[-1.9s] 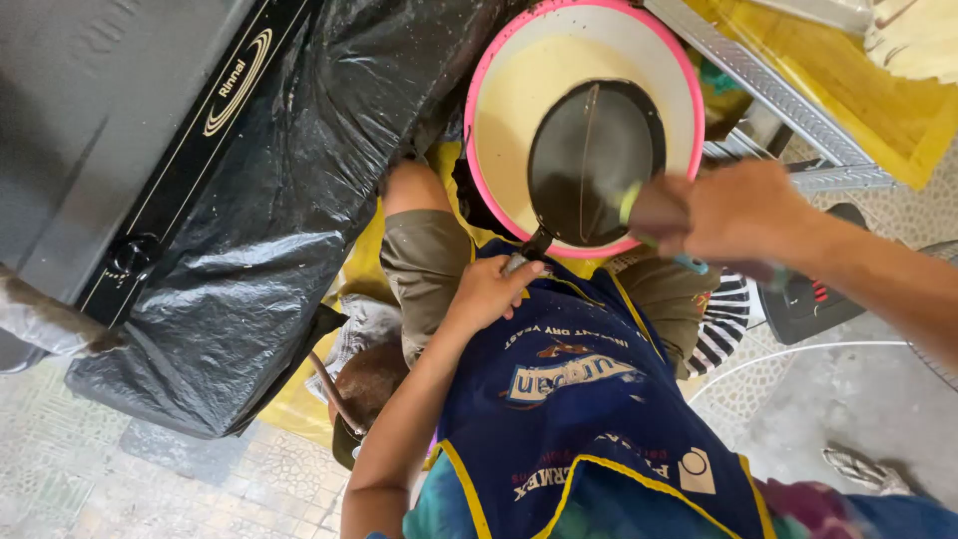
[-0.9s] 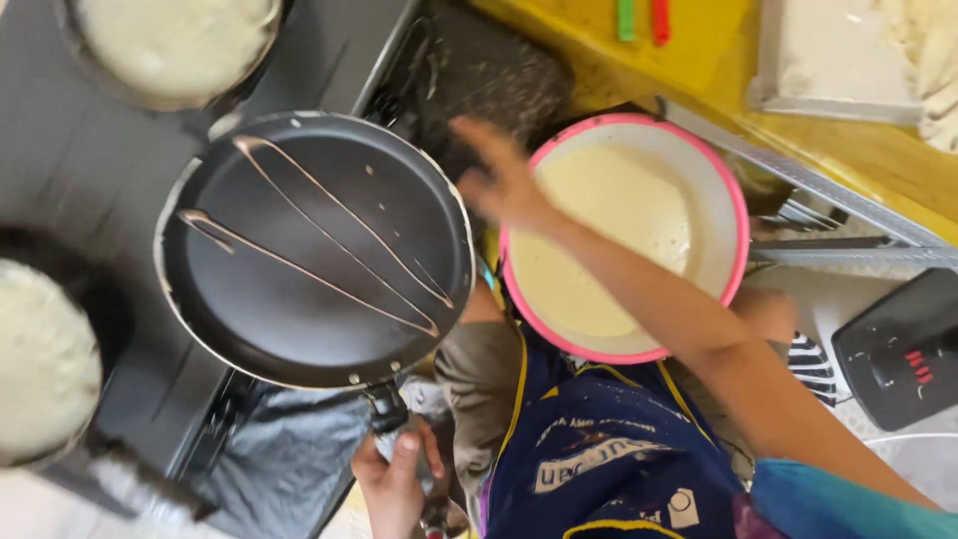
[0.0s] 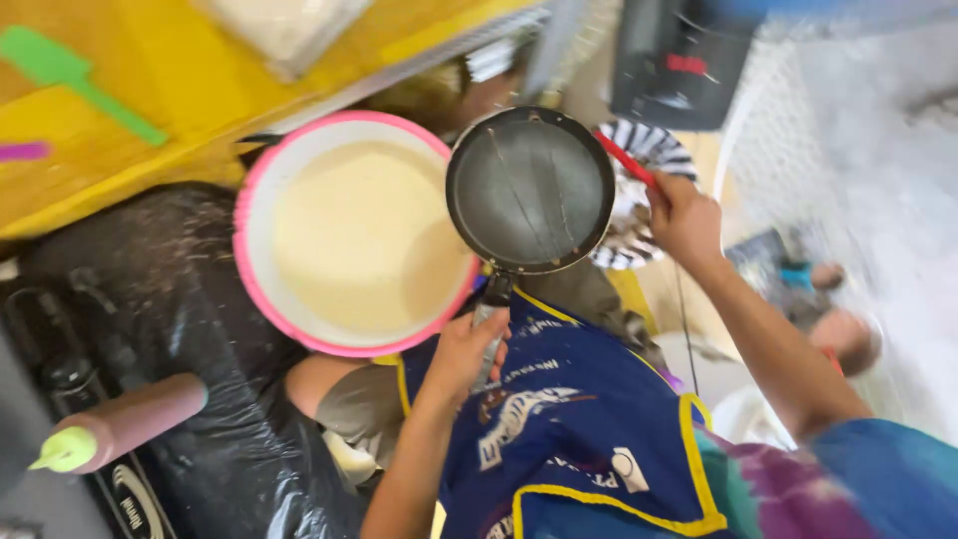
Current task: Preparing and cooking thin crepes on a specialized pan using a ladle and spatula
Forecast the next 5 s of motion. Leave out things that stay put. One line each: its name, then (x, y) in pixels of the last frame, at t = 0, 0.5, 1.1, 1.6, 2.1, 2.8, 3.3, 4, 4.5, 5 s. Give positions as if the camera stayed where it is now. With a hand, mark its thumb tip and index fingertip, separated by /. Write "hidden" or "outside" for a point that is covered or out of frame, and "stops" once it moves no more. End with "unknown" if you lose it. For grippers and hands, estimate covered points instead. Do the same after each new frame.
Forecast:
black crepe pan with wrapped handle: (530, 190) (603, 194) (628, 199) (446, 188) (237, 361) (278, 293) (279, 279) (268, 266) (331, 258) (347, 241)
ladle with green handle: (483, 256) (483, 256) (483, 256) (483, 256) (483, 256) (398, 206) (323, 278) (254, 304) (317, 245) (345, 224)
red spatula: (629, 162) (699, 177) (680, 136) (607, 123) hidden hidden hidden hidden hidden hidden
left hand: (501, 312)/(502, 336) (557, 302)/(551, 330) (597, 306)/(571, 321) (448, 359)/(452, 368) (350, 449)/(360, 458) (326, 397)/(316, 417) (312, 365)/(332, 378) (367, 351)/(387, 351) (352, 329)/(372, 349) (397, 360)/(406, 368)
right hand: (650, 192)/(653, 178) (693, 216)/(689, 208) (668, 188)/(673, 170) (628, 168)/(616, 141) unknown

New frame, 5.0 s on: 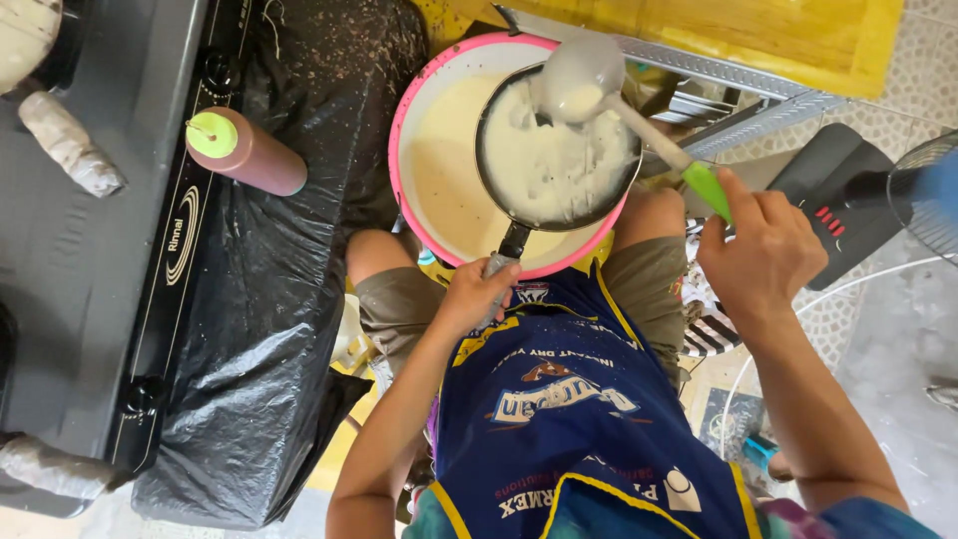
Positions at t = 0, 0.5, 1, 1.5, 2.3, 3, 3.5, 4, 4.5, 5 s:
black crepe pan with wrapped handle: (558, 147) (570, 139) (533, 135) (528, 155) (460, 157) (131, 260) outside hidden hidden hidden
black crepe pan with wrapped handle: (52, 466) (52, 466) (52, 466) (52, 466) (52, 466) outside (230, 112) (900, 63) outside outside
ladle with green handle: (636, 123) (633, 140) (645, 139) (626, 188) (630, 191) (639, 191) stops
left hand: (514, 270)/(511, 283) (519, 267)/(516, 285) (495, 267)/(494, 285) (439, 253)/(415, 256) (485, 263)/(492, 275) (279, 367)/(297, 369) (51, 459)/(89, 435) (232, 351)/(194, 366) (618, 251)/(601, 222) (587, 213)/(560, 196)
right hand: (722, 214)/(724, 169) (728, 230)/(730, 186) (738, 231)/(742, 190) (692, 231)/(681, 205) (623, 227)/(621, 186) outside (389, 234)/(328, 233) (900, 184)/(847, 133) (897, 50)/(939, 22) (849, 34)/outside

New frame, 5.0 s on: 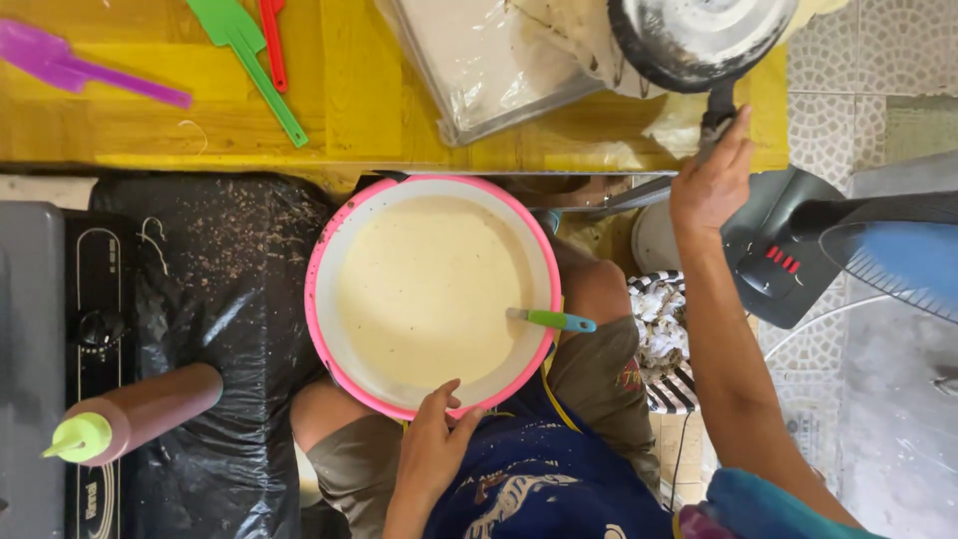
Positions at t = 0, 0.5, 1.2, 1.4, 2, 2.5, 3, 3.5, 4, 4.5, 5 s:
black crepe pan with wrapped handle: (700, 22) (493, 93) outside (172, 514) (392, 411) (235, 464) outside (314, 394) (309, 375) (331, 328) (299, 344)
chocolate squeeze bottle with green cap: (141, 413) (141, 413) (125, 430) (205, 410) (479, 441) (329, 416) (186, 482) outside stops
ladle with green handle: (551, 319) (551, 319) (551, 319) (551, 319) (551, 319) (551, 319) (551, 319) (511, 334) (438, 326) (458, 344) (377, 366)
left hand: (479, 412)/(454, 385) (506, 413)/(460, 351) outside outside (408, 538)/outside outside outside outside (322, 519)/(325, 532) (318, 450)/(312, 466) (298, 456)/(322, 473)
right hand: (703, 160)/(750, 109) (583, 262)/(570, 286) (137, 458)/(109, 391) (188, 428)/(176, 366) (476, 476)/(483, 404) (317, 412)/(309, 349) (175, 461)/(152, 423) (539, 329)/(547, 328) (490, 323)/(495, 322) (555, 363)/(535, 326) (490, 389)/(454, 369)

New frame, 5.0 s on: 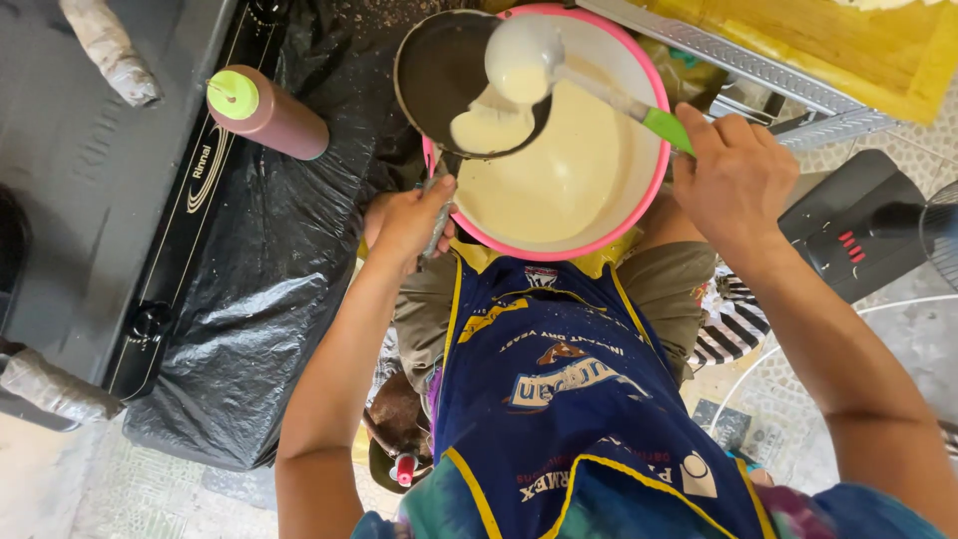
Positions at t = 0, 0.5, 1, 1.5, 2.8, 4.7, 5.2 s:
black crepe pan with wrapped handle: (472, 84) (499, 82) (582, 130) (594, 132) (546, 129) outside outside
black crepe pan with wrapped handle: (111, 49) (111, 49) (111, 49) (111, 49) (111, 49) outside hidden
ladle with green handle: (591, 90) (593, 110) (633, 114) (650, 108) (627, 225) (631, 249) (631, 249)
left hand: (448, 180)/(452, 213) (506, 210)/(517, 229) (535, 207)/(526, 238) (530, 240)/(525, 263) (476, 225)/(468, 232) unknown
right hand: (689, 148)/(681, 104) (708, 177)/(692, 133) (699, 194)/(705, 154) (713, 194)/(722, 154) (651, 231)/(652, 210) outside outside

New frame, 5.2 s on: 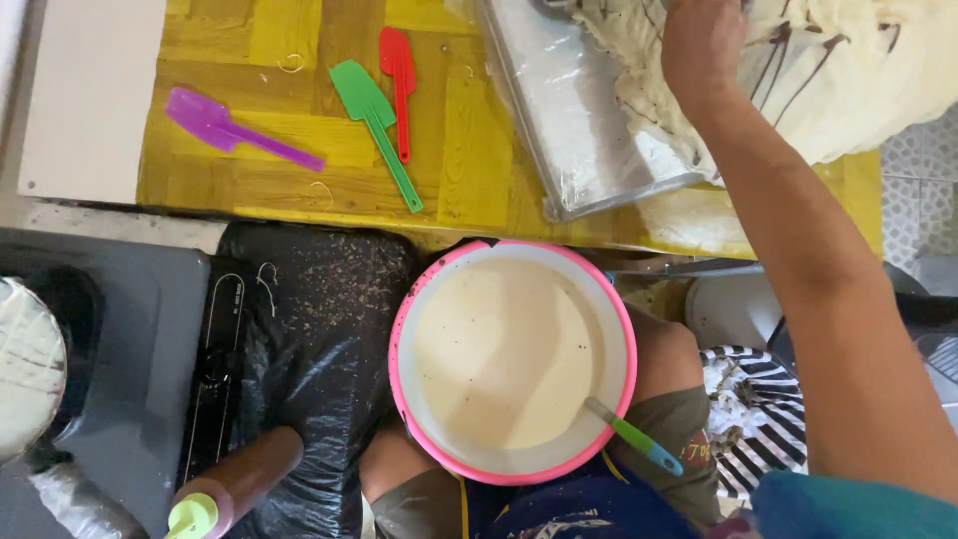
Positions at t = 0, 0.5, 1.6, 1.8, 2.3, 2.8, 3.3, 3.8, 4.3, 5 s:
black crepe pan with wrapped handle: hidden hidden (266, 508) (410, 426) (461, 404) (318, 455) outside (315, 422) (467, 320) (771, 427)
chocolate squeeze bottle with green cap: (237, 482) (237, 482) (321, 405) (507, 455) (567, 390) (442, 316) (242, 341) stops
green spatula: (374, 127) (374, 127) (374, 127) (374, 127) (374, 127) (374, 127) (374, 127) (388, 165) (599, 260) (823, 467)
right hand: (692, 23)/(686, 6) (638, 48)/(650, 31) (305, 418)/(282, 371) (498, 503)/(483, 434) (549, 439)/(568, 383) (403, 356)/(402, 303) (303, 321)/(294, 286) (377, 148)/(391, 121) (632, 325)/(626, 289) (825, 531)/(836, 508)

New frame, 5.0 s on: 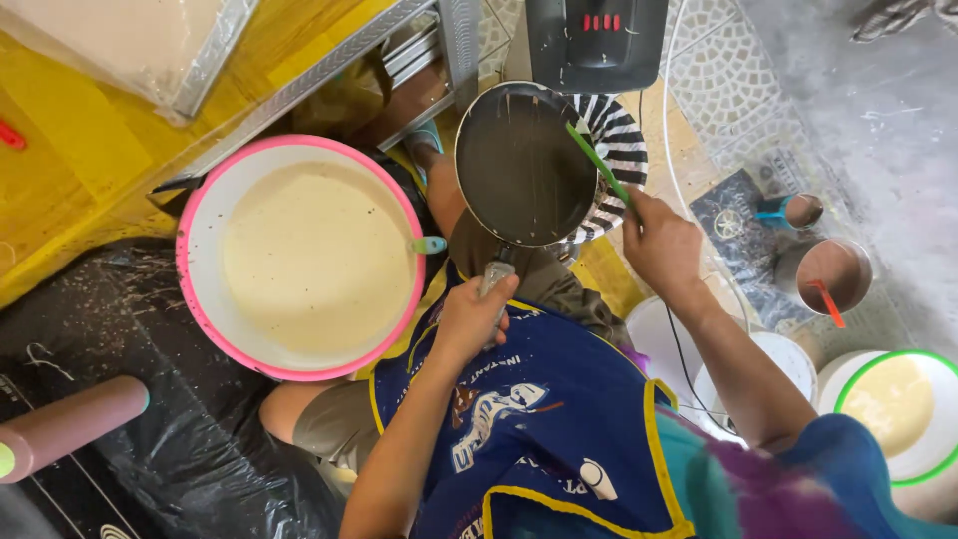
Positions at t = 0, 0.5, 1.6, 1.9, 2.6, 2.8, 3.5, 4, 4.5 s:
black crepe pan with wrapped handle: (527, 165) (526, 171) (224, 307) (209, 402) (236, 354) (234, 344) (168, 347) (206, 312) (254, 297)
ladle with green handle: (427, 244) (427, 244) (427, 244) (427, 244) (329, 257) (318, 224) (180, 323) (161, 344) (233, 276)
green spatula: (599, 165) (613, 153) (356, 121) hidden hidden hidden hidden hidden hidden
left hand: (511, 280)/(506, 300) (509, 286)/(505, 305) (344, 443)/(340, 427) (331, 493)/(339, 488) (314, 435)/(324, 452) (302, 433)/(307, 455) (235, 414)/(268, 416) (324, 379)/(339, 369) (283, 364)/(316, 373)
right hand: (633, 212)/(630, 189) (630, 205)/(630, 188) (387, 149)/(360, 120) (135, 178)/(99, 159) (364, 229)/(372, 227) (367, 183)/(373, 182) (290, 256)/(235, 261) (284, 276)/(230, 286) (348, 245)/(304, 228)

